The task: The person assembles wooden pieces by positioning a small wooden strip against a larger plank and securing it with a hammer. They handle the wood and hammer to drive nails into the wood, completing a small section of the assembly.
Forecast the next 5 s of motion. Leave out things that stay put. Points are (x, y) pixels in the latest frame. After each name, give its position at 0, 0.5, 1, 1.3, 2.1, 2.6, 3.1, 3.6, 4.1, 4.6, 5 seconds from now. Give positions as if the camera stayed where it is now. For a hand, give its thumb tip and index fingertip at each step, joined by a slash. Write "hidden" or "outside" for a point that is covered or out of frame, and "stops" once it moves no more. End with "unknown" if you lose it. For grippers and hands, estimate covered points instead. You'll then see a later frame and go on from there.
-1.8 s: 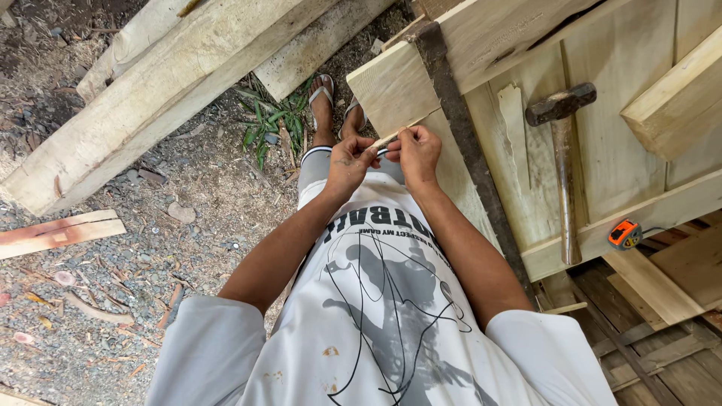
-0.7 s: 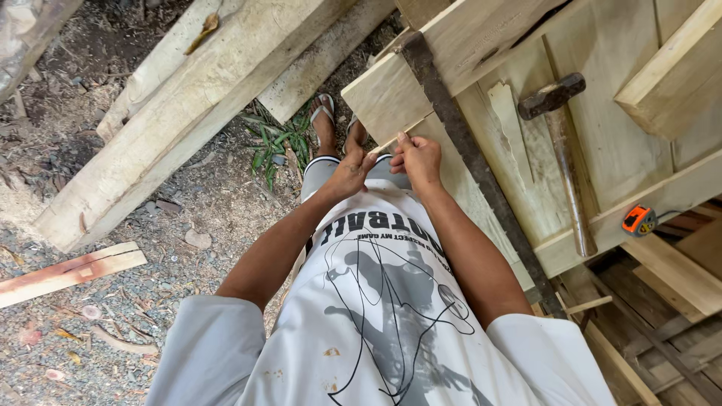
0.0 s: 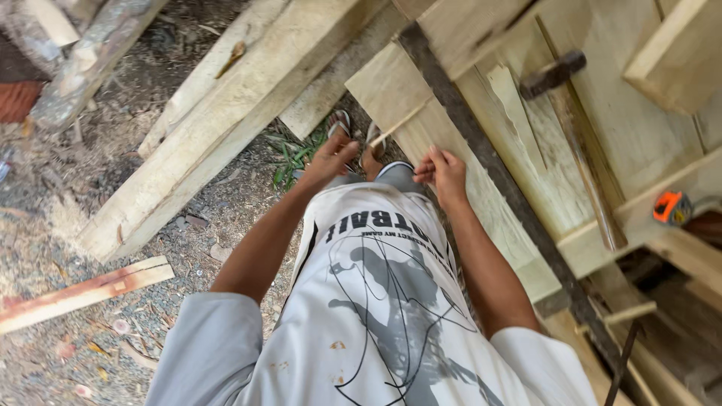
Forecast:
left hand: (361, 138)/(361, 140) (399, 118)/(394, 133) (389, 125)/(384, 137) (370, 152)/(365, 146) (211, 162)/(211, 167) (185, 42)/(191, 41) outside outside outside outside outside
right hand: (433, 144)/(424, 158) (427, 127)/(418, 147) (424, 129)/(412, 152) (426, 129)/(418, 148) (450, 141)/(449, 156) (441, 151)/(437, 163) outside outside outside outside outside

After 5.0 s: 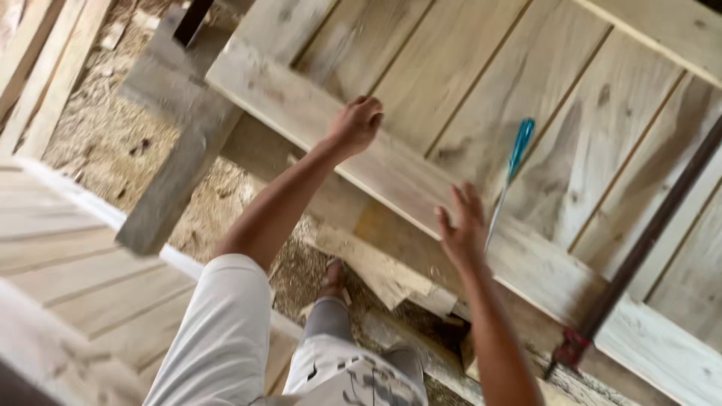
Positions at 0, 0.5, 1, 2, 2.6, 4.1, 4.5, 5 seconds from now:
black claw hammer: hidden hidden (454, 62) outside outside outside outside outside
right hand: (442, 207)/(458, 185) (396, 187)/(428, 161) (412, 174)/(443, 154) outside outside outside outside outside

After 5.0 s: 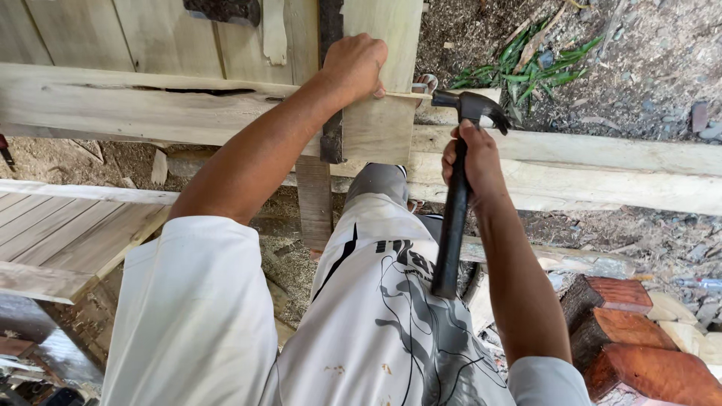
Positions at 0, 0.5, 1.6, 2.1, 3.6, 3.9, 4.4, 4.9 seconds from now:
black claw hammer: (458, 180) (467, 181) (458, 182) (455, 182) (466, 161) (468, 144) (459, 132) (477, 146)
left hand: (384, 95)/(368, 73) (398, 99)/(369, 71) (387, 99)/(366, 74) (394, 96)/(368, 63) (392, 94)/(374, 74) (402, 175)/(397, 168) (409, 186)/(405, 182) (395, 149)/(389, 124)
right hand: (479, 121)/(468, 134) (477, 119)/(465, 130) (461, 121)/(452, 133) (478, 117)/(466, 127) (466, 114)/(470, 120) (449, 141)/(459, 134) (437, 128)/(450, 107) (452, 142)/(462, 130)

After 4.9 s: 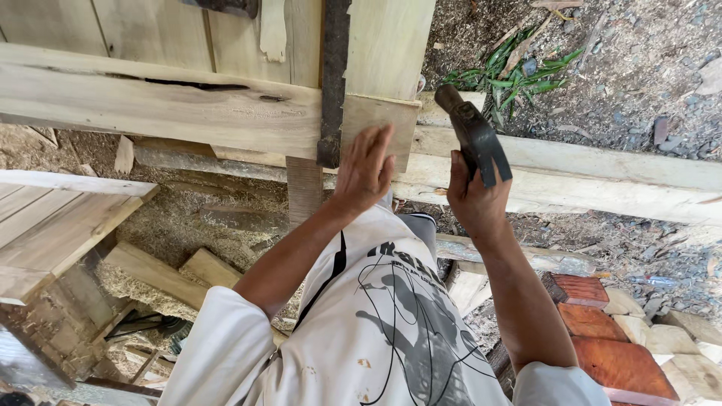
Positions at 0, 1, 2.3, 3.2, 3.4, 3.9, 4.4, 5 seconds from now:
black claw hammer: (477, 158) (427, 132) (517, 192) (457, 187) (470, 163) (447, 143) (466, 149) (444, 150)
left hand: (391, 154)/(386, 129) (372, 166)/(372, 130) (395, 138)/(390, 96) (393, 138)/(388, 97) (396, 137)/(389, 95) (398, 135)/(391, 92) (397, 140)/(383, 98) (373, 138)/(362, 95)
right hand: (452, 153)/(462, 142) (413, 140)/(427, 124) (545, 145)/(526, 148) (457, 136)/(455, 145) (451, 149)/(464, 147) (425, 145)/(437, 127) (443, 148)/(454, 140) (420, 151)/(431, 138)

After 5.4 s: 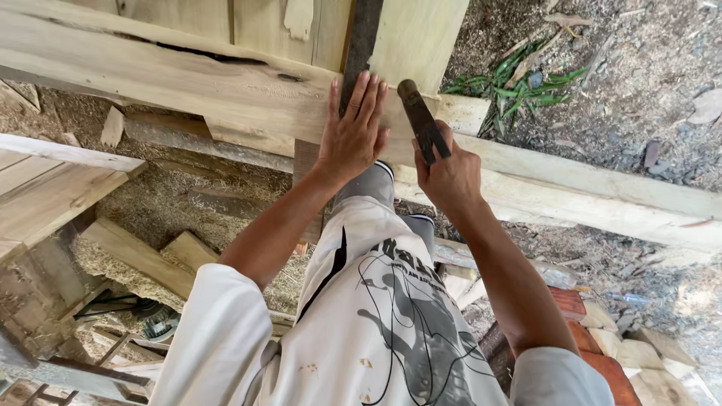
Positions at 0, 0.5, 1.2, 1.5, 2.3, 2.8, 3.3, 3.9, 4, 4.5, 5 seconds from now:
black claw hammer: (431, 141) (418, 120) (474, 195) (465, 204) (460, 178) (416, 166) (408, 165) (437, 163) (415, 173) (402, 166) (442, 156)
left hand: (387, 127)/(381, 83) (381, 127)/(377, 83) (297, 72)/(302, 82) (308, 95)/(295, 91) (322, 113)/(303, 85) (323, 103)/(306, 85) (317, 103)/(302, 85) (322, 100)/(306, 84) (322, 101)/(305, 86) (324, 99)/(308, 83) (329, 100)/(314, 82)
right hand: (417, 140)/(433, 120) (411, 136)/(426, 126) (465, 183)/(472, 175) (459, 194)/(462, 191) (467, 172)/(446, 188) (407, 166)/(401, 176) (402, 164)/(396, 175) (434, 167)/(422, 172) (405, 176)/(397, 176) (392, 170)/(390, 178) (434, 156)/(423, 162)

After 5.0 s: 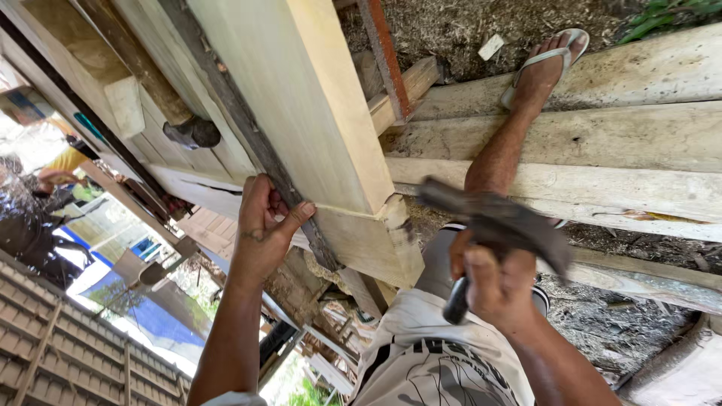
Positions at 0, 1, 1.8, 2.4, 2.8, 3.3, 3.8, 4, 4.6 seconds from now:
black claw hammer: (487, 242) (485, 232) (406, 211) (369, 256) (691, 203) outside (499, 220) (506, 235) (467, 222)
left hand: (313, 205)/(293, 193) (320, 200)/(298, 177) (350, 203)/(325, 160) (358, 185)/(338, 146) (374, 195)/(338, 145) (393, 182)/(352, 145) (393, 172)/(354, 145) (391, 171)/(348, 143) (393, 171)/(347, 136)
right hand: (466, 249)/(454, 256) (465, 235)/(464, 248) (397, 228)/(404, 210) (366, 258)/(358, 241) (618, 168)/(656, 157) outside (508, 239)/(510, 213) (507, 241)/(504, 212) (489, 240)/(472, 205)

